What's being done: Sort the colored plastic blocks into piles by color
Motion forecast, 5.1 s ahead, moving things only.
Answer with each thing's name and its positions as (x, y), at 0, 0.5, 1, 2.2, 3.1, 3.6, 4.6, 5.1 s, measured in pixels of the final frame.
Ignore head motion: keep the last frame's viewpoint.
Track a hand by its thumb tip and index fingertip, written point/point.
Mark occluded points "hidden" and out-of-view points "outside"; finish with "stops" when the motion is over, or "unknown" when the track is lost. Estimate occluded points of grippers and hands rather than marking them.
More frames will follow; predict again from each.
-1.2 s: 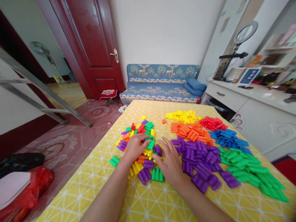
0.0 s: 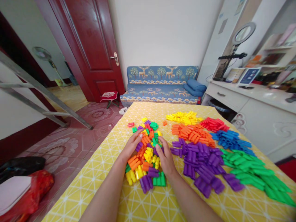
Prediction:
purple plastic block: (156, 151) (166, 154) (158, 154) (165, 153) (201, 146) (202, 146) (202, 146) hidden
green plastic block: (155, 142) (155, 142) (155, 142) (155, 142) (155, 142) (155, 142) (149, 142) (187, 135)
right hand: (158, 146)/(159, 138) (162, 153)/(159, 148) (154, 155)/(152, 150) (165, 156)/(162, 151) (205, 142)/(205, 142) (204, 150)/(205, 152) (152, 146)/(146, 140) (191, 136)/(191, 131)

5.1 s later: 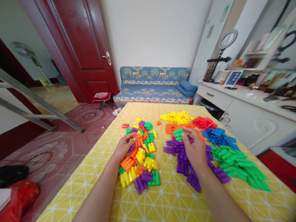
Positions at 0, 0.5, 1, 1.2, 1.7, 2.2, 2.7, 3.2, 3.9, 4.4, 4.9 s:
green plastic block: (178, 134) (251, 157) hidden hidden hidden hidden hidden hidden hidden hidden hidden
small yellow plastic block: (154, 133) (154, 133) (154, 133) (154, 133) (155, 134) (155, 135) (172, 114) (174, 114) hidden hidden hidden
left hand: (137, 139)/(137, 134) (138, 139)/(137, 134) (138, 139)/(137, 134) (137, 139)/(137, 134) (136, 139)/(137, 134) (136, 139)/(137, 134) (136, 139)/(137, 134) (136, 139)/(137, 134) (137, 139)/(137, 134) (137, 139)/(138, 134) (140, 137)/(143, 133)
right hand: (183, 135)/(183, 130) (245, 150)/(244, 147) (239, 147)/(238, 143) (213, 144)/(210, 141) (153, 140)/(153, 129) (154, 139)/(154, 132) (168, 118)/(173, 114) (171, 116)/(175, 112) (143, 172)/(144, 149) (148, 145)/(149, 137) (155, 141)/(153, 136)

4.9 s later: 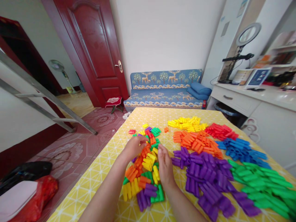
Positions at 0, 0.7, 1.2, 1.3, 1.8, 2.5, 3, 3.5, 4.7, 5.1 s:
orange plastic block: (147, 148) (150, 143) (153, 133) (159, 131) (178, 132) hidden hidden hidden hidden hidden
small orange plastic block: (166, 129) (166, 129) (166, 129) (166, 129) (167, 130) (168, 130) (175, 128) (184, 131) hidden hidden
red plastic block: (132, 131) (132, 131) (132, 131) (132, 131) (132, 131) (132, 131) (132, 131) (132, 131) (151, 148) (154, 152)
left hand: (146, 145)/(149, 141) (152, 145)/(153, 142) (154, 132)/(153, 132) (160, 131)/(158, 129) (177, 133)/(180, 132) (166, 134)/(172, 131) (177, 131)/(177, 127) (184, 132)/(186, 129) (152, 145)/(152, 142) (152, 148)/(152, 145)
right hand: (161, 150)/(159, 145) (161, 150)/(159, 145) (156, 154)/(158, 145) (156, 154)/(158, 145) (157, 155)/(156, 144) (156, 155)/(156, 147) (157, 155)/(155, 145) (156, 153)/(156, 142) (157, 153)/(160, 144) (153, 154)/(154, 148)

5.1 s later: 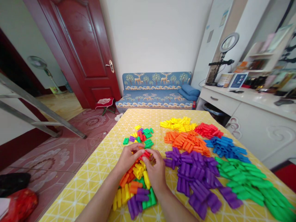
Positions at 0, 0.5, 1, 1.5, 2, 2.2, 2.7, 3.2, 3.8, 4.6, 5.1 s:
red plastic block: (146, 155) (144, 156) (148, 152) (197, 119) (207, 123) (205, 124) hidden hidden hidden hidden hidden
red plastic block: (140, 134) (140, 134) (140, 134) (140, 134) (140, 134) (140, 134) (140, 134) (140, 134) (141, 136) (147, 146) (149, 153)
red plastic block: (143, 138) (143, 138) (143, 138) (143, 138) (143, 138) (143, 138) (143, 138) (143, 138) (144, 138) (143, 148) (140, 154)
left hand: (144, 151)/(144, 148) (142, 150)/(143, 148) (144, 156)/(147, 156) (144, 155)/(147, 152) (144, 155)/(147, 153) (144, 155)/(147, 152) (144, 155)/(147, 153) (144, 156)/(146, 152) (141, 141)/(144, 137) (149, 152)/(147, 152) (147, 160)/(145, 159)
right hand: (145, 157)/(146, 151) (142, 160)/(143, 151) (147, 158)/(149, 151) (195, 121)/(198, 118) (206, 124)/(208, 122) (207, 125)/(206, 124) (189, 122)/(188, 120) (150, 155)/(150, 151) (150, 155)/(149, 152) (151, 155)/(153, 147) (150, 156)/(151, 154)

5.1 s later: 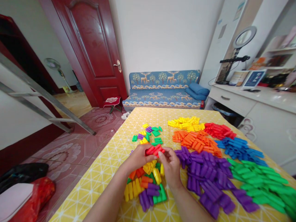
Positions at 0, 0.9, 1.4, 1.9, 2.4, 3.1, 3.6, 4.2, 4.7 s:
red plastic block: (159, 150) (164, 151) (161, 149) (160, 150) (196, 119) (221, 124) hidden hidden hidden
red plastic block: (150, 151) (147, 142) (153, 153) stops
left hand: (157, 157)/(155, 156) (149, 144)/(151, 142) (153, 146)/(155, 144) (154, 152)/(156, 151) (155, 152)/(156, 151) (155, 151)/(156, 151) (155, 152)/(156, 151) (155, 151)/(158, 144) (154, 150)/(157, 149)
right hand: (161, 153)/(161, 151) (163, 151)/(163, 147) (160, 152)/(160, 145) (159, 153)/(160, 148) (196, 122)/(199, 118) (220, 124)/(224, 122) (183, 129)/(183, 126) (160, 152)/(162, 144) (158, 147)/(154, 136)

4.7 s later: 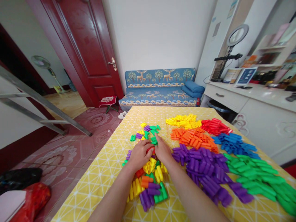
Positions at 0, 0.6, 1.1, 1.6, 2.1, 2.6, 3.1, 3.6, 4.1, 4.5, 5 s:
red plastic block: (150, 150) (150, 150) (150, 150) (150, 150) (150, 150) (150, 150) (150, 150) (150, 150) (150, 152) (153, 149) (156, 147)
green plastic block: (154, 141) (154, 142) (151, 141) (163, 138) (251, 159) (256, 162) hidden hidden hidden hidden hidden
left hand: (153, 149)/(156, 148) (152, 147)/(153, 136) (149, 147)/(151, 147) (151, 147)/(152, 140) (151, 146)/(152, 140) (151, 146)/(153, 142) (149, 145)/(152, 143) (149, 143)/(151, 149) (148, 160)/(153, 148) (148, 154)/(155, 147) (140, 166)/(146, 150)
right hand: (157, 146)/(153, 135) (156, 144)/(155, 140) (151, 145)/(151, 136) (162, 144)/(164, 132) (245, 160)/(249, 151) (251, 164)/(257, 154) (157, 158)/(157, 147) (156, 147)/(154, 143) (155, 149)/(153, 145) (152, 152)/(151, 145) (155, 149)/(152, 148)

